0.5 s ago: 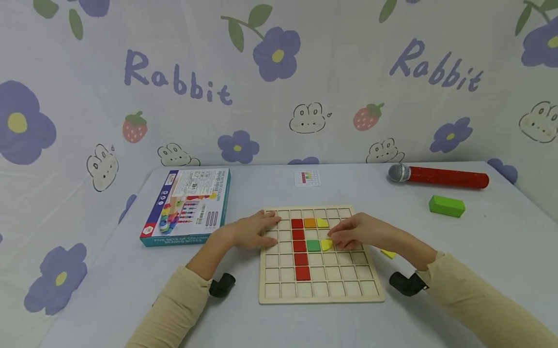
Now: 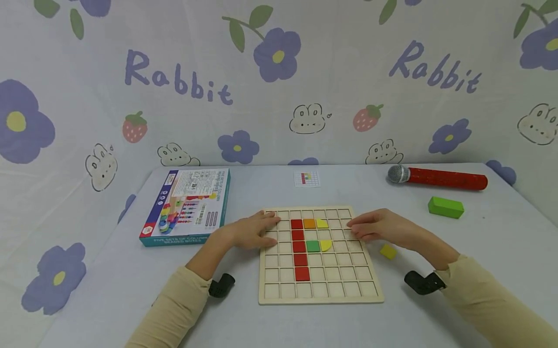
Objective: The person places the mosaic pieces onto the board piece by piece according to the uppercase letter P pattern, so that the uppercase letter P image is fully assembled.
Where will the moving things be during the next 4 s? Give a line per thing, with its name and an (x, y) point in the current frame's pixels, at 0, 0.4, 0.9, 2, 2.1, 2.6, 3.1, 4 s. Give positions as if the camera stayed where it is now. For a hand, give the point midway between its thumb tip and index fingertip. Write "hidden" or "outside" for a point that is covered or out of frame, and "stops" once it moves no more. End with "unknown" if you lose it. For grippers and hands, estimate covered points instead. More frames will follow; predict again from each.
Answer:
yellow square mosaic tile: (388, 251) (388, 251) (393, 255) (397, 238) (394, 234) (364, 233) (337, 230) hidden
right hand: (348, 223) (363, 224) (378, 236) (385, 235) (384, 232) (360, 225) (338, 222) unknown

